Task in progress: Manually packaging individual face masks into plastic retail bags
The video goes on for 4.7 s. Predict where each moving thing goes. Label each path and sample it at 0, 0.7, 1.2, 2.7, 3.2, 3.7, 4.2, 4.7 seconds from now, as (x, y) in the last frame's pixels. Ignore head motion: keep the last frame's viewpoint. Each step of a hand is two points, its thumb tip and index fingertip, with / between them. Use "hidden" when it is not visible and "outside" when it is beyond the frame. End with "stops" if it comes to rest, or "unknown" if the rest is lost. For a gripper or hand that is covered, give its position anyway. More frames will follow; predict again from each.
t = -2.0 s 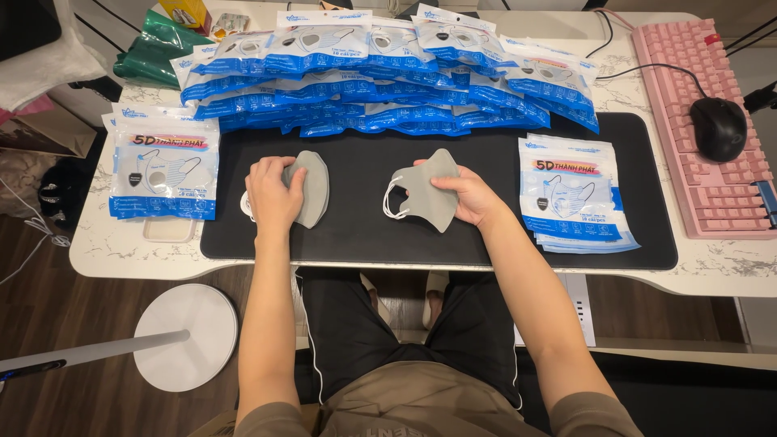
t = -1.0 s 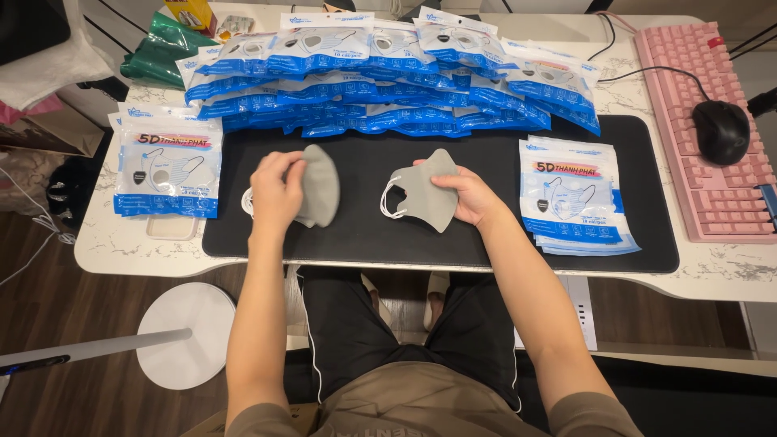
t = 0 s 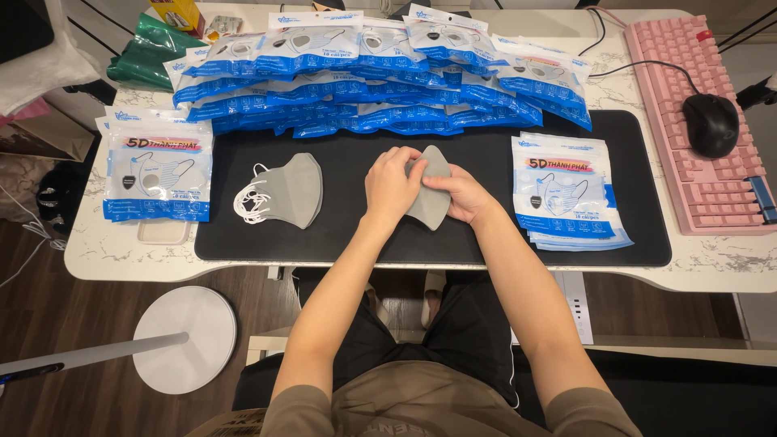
grey face mask: (290, 191) (290, 191) (302, 191) (297, 189) (296, 188) (395, 186) (426, 189) (424, 189)
left hand: (424, 162)/(419, 160) (375, 156)/(368, 152) (289, 170)/(288, 167) (285, 169)/(282, 173) (280, 164)/(280, 165) (387, 162)/(384, 150) (422, 165)/(420, 159) (416, 164)/(410, 161)
right hand: (421, 181)/(414, 169) (417, 180)/(412, 167) (416, 180)/(412, 167) (415, 181)/(412, 170) (415, 180)/(410, 169) (434, 149)/(417, 159) (423, 179)/(414, 167) (420, 179)/(413, 166)

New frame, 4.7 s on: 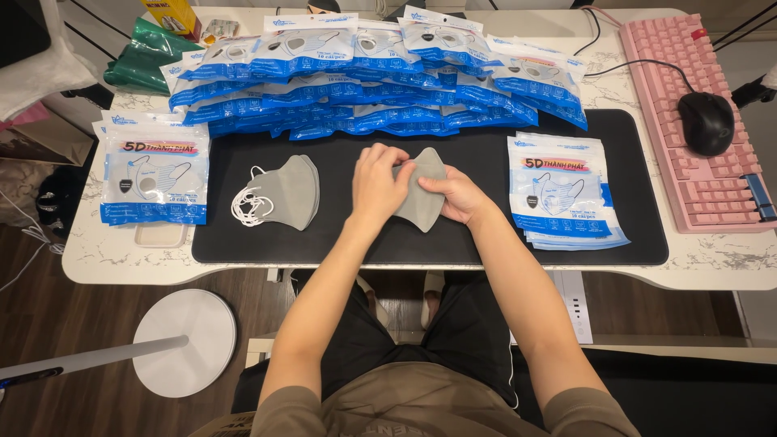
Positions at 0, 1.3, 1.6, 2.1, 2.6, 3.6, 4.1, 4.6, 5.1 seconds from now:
grey face mask: (288, 192) (299, 192) (299, 192) (294, 191) (290, 186) (422, 188) (423, 188) hidden hidden
left hand: (412, 164)/(406, 162) (285, 174)/(282, 168) (282, 171)/(281, 168) (276, 167)/(281, 175) (268, 159)/(270, 166) (412, 161)/(410, 165) (417, 160)/(409, 164) (327, 159)/(322, 154) (296, 171)/(287, 165)

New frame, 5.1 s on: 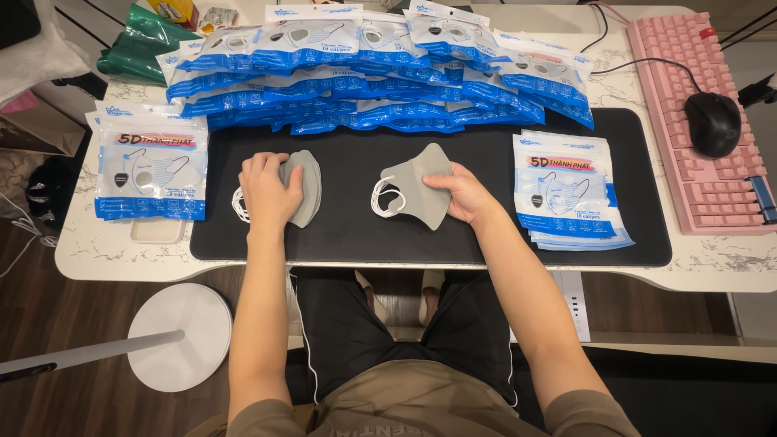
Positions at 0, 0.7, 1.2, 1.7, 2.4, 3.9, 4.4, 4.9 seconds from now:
bunch of grey face masks: (420, 186) (420, 187) (420, 187) (419, 186) (436, 187) (418, 186) stops
grey face mask: (302, 188) (300, 189) (298, 189) (299, 188) (432, 186) hidden hidden hidden
left hand: (298, 168)/(287, 161) (288, 169)/(284, 162) (285, 167)/(284, 167) (283, 160)/(285, 163) (419, 156)/(419, 154) (306, 162)/(303, 159) (299, 169)/(289, 162) (293, 170)/(288, 160)
right hand: (421, 180)/(416, 166) (422, 180)/(416, 166) (421, 181)/(416, 167) (421, 180)/(414, 167) (443, 142)/(419, 152) (420, 177)/(415, 166) stops

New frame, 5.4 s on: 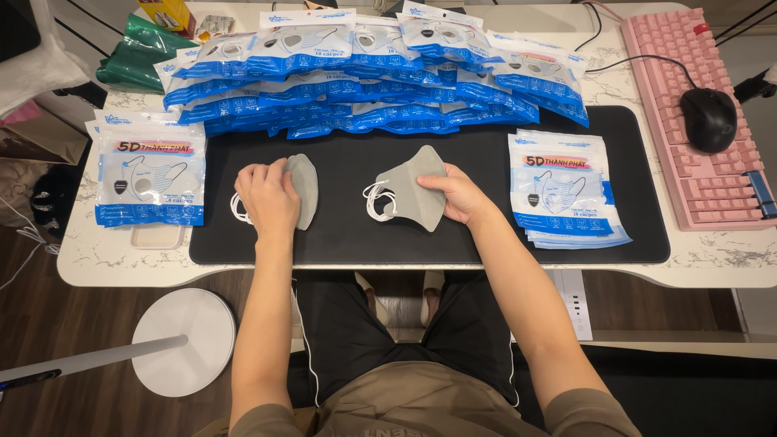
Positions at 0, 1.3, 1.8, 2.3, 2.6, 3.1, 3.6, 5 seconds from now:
grey face mask: (300, 191) (425, 186) (427, 188) (421, 188) hidden hidden hidden hidden
grey face mask: hidden (286, 191) (286, 191) (286, 191) (286, 191) (301, 191) (301, 190) (379, 180)
left hand: (286, 175)/(285, 165) (412, 161)/(412, 156) (419, 161)/(417, 158) (410, 161)/(409, 156) (343, 157)/(343, 156) (295, 172)/(292, 167) (294, 172)/(286, 166) (372, 151)/(369, 141)
right hand: (415, 178)/(410, 168) (432, 150)/(414, 158) (419, 178)/(412, 167) stops

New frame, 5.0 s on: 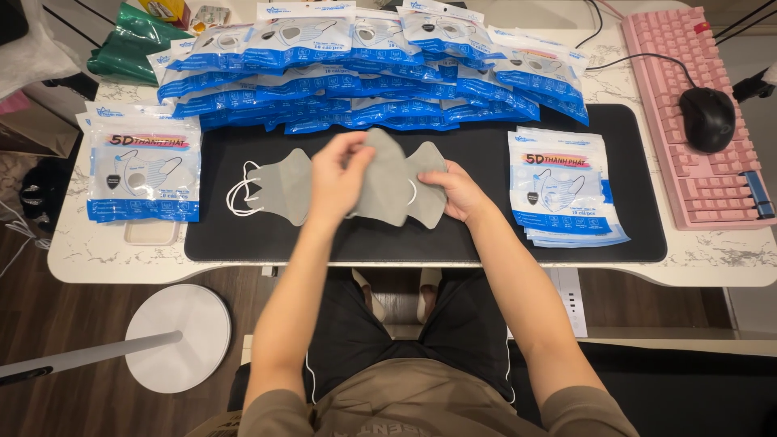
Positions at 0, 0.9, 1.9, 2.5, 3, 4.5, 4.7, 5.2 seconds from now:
grey face mask: (379, 178) (423, 186) hidden hidden hidden hidden hidden hidden
grey face mask: (284, 187) (284, 187) (284, 187) (284, 187) (296, 189) (294, 188) (293, 186) (401, 185)
left hand: (371, 148)/(368, 138) (420, 157)/(415, 150) outside (480, 426)/(496, 423) (284, 161)/(283, 160) (281, 165)/(282, 166) (281, 159)/(280, 155) (401, 159)/(396, 149)
right hand: (416, 177)/(410, 164) (414, 176)/(409, 166) (416, 178)/(412, 168) (416, 179)/(412, 170) (412, 178)/(409, 168) (412, 180)/(409, 169) (412, 179)/(408, 168) (434, 142)/(411, 153)

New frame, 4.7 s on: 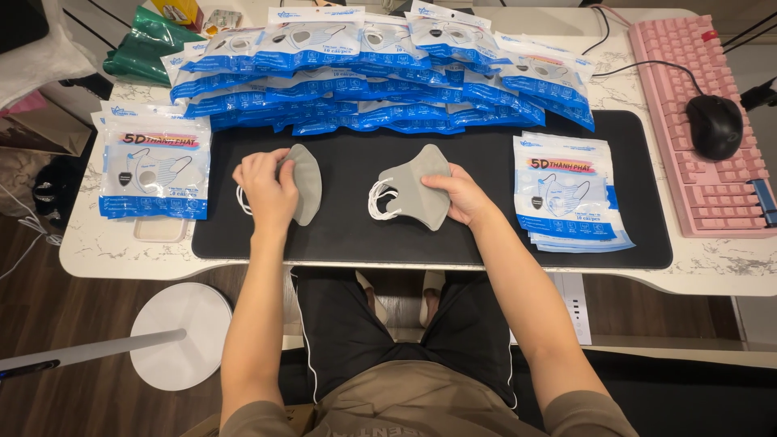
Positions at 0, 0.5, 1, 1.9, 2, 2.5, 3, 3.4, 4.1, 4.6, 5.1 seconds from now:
grey face mask: (301, 185) (407, 186) (428, 187) hidden hidden hidden hidden hidden hidden hidden hidden
grey face mask: hidden (297, 188) (297, 188) (297, 188) (297, 188) (304, 187) (301, 186) (298, 184) (299, 178) (410, 169) (427, 178)
left hand: (290, 158)/(289, 154) (408, 159)/(404, 149) (424, 161)/(421, 157) (331, 154)/(325, 151) (314, 161)/(305, 156) (298, 170)/(289, 156) (299, 170)/(293, 162) (296, 171)/(291, 163) (288, 165)/(285, 160) (393, 152)/(394, 141) (423, 161)/(418, 150)
right hand: (419, 180)/(415, 169) (441, 143)/(418, 154) (421, 180)/(417, 169) (418, 178)/(417, 167) (418, 177)/(418, 167) (419, 177)/(418, 167) (419, 177)/(418, 167) (419, 177)/(417, 168) (417, 177)/(416, 166) (419, 176)/(415, 163) (433, 171)/(423, 162)

